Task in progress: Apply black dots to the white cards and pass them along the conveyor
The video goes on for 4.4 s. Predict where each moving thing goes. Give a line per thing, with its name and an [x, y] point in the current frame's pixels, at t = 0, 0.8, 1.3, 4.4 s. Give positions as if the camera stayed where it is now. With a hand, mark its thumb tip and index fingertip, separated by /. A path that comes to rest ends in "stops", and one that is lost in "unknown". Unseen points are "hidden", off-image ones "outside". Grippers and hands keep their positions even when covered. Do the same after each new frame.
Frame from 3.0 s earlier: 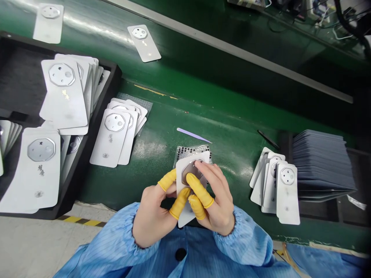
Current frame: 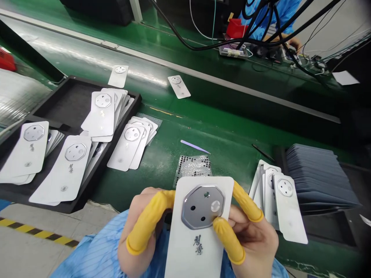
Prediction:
white card with octagonal camera ring: [198, 236] [218, 206] [284, 199] [291, 206]
white card with octagonal camera ring: [179, 86] [179, 86] [179, 86] [188, 124]
left hand: [175, 205]/[175, 226] [216, 194]/[218, 187] [168, 167]/[166, 162] [209, 139]/[207, 133]
right hand: [209, 223]/[227, 198] [239, 199]/[240, 180] [267, 190]/[272, 178] [210, 171]/[210, 166]

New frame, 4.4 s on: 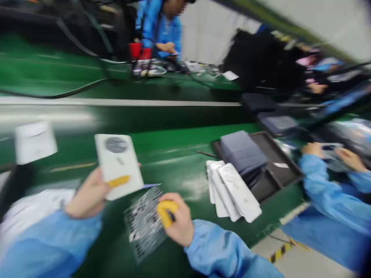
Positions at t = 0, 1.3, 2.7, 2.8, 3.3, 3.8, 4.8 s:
white card with octagonal camera ring: [119, 164] [127, 239] outside outside outside [117, 275] [111, 255]
clear sheet of black dot stickers: [145, 228] [145, 228] [145, 223] [145, 221] [146, 226] [147, 220] [139, 212]
left hand: [131, 187]/[132, 175] [131, 251]/[121, 222] unknown
right hand: [155, 215]/[152, 211] [142, 253]/[130, 231] [151, 229]/[139, 227] [152, 226]/[141, 225] [139, 243]/[125, 243] [139, 227]/[134, 230] [132, 262]/[120, 246]

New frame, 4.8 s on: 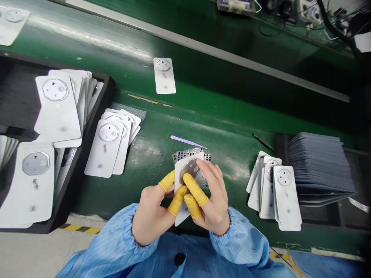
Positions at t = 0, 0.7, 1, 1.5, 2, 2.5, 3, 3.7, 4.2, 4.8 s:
white card with octagonal camera ring: [187, 186] [187, 188] [193, 191] [190, 196] [286, 196] stops
white card with octagonal camera ring: [165, 76] [165, 76] [165, 76] [165, 76] [165, 76] [165, 76] [165, 76] [165, 76] [165, 76] [190, 79]
clear sheet of black dot stickers: [183, 161] [183, 161] [183, 161] [183, 161] [183, 161] [183, 161] [189, 170] [189, 167] [187, 171] [182, 163]
left hand: [180, 191]/[191, 185] [178, 194]/[188, 194] [190, 188]/[195, 176] [188, 187]/[190, 187] [174, 168]/[172, 153] [175, 173]/[170, 163] [178, 174]/[174, 165] [183, 181]/[180, 168] [169, 170]/[170, 161] [190, 82]/[186, 79]
right hand: [191, 198]/[185, 181] [187, 201]/[186, 176] [194, 194]/[194, 172] [194, 188]/[200, 160] [287, 184]/[298, 173] [232, 181]/[237, 167] [191, 180]/[186, 172] [189, 180]/[178, 174] [190, 174]/[185, 168] [205, 169]/[202, 168]

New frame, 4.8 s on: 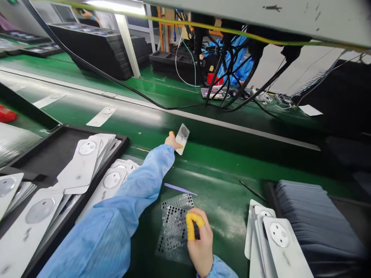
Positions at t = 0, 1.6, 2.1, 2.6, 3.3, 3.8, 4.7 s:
white card with octagonal camera ring: [182, 139] [180, 222] [178, 227] [170, 236] [137, 226] [160, 258] [158, 251]
clear sheet of black dot stickers: [176, 232] [176, 232] [176, 232] [177, 228] [178, 222] [184, 230] [182, 232]
right hand: [192, 220]/[189, 218] [186, 248]/[187, 220] [178, 249]/[182, 217] [186, 237]/[191, 217] [184, 242]/[177, 231] [179, 241]/[171, 234] [177, 235]/[171, 228]

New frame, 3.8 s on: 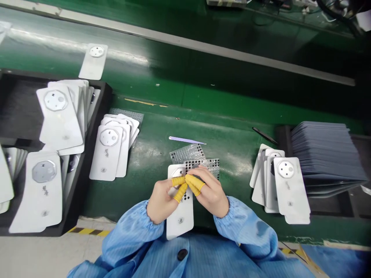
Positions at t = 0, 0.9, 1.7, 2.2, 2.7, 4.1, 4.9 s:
white card with octagonal camera ring: [180, 201] [178, 194] [121, 181] [193, 193] [192, 190] [191, 199] [196, 193]
clear sheet of black dot stickers: [200, 177] [197, 178] [171, 172] stops
clear sheet of black dot stickers: [189, 154] [189, 154] [203, 160] [203, 153] stops
left hand: [185, 187]/[190, 183] [182, 185]/[189, 182] [120, 174]/[112, 158] [188, 194]/[191, 196] [188, 198]/[195, 181] [190, 186]/[193, 185] [199, 180]/[197, 182]
right hand: [195, 184]/[186, 180] [191, 179]/[185, 174] [198, 176]/[192, 172] [201, 189]/[189, 183] [186, 195]/[184, 181] [200, 188]/[206, 166] [197, 184]/[201, 163]

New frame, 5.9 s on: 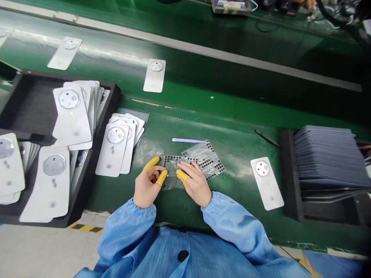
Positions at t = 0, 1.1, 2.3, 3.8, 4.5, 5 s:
white card with octagonal camera ring: [154, 76] [154, 76] [187, 132] [190, 171] [175, 182] [121, 172]
clear sheet of black dot stickers: [179, 172] [182, 173] [191, 176] [191, 176] [184, 176] [181, 176]
left hand: [168, 173]/[163, 164] [171, 181]/[177, 177] [185, 148]/[177, 129] [193, 195]/[196, 165] [182, 179]/[178, 172] [127, 165]/[99, 144]
right hand: [185, 178]/[175, 178] [179, 173]/[173, 171] [207, 167]/[208, 164] [194, 187]/[190, 167] [187, 178]/[191, 161] [183, 182]/[175, 179]

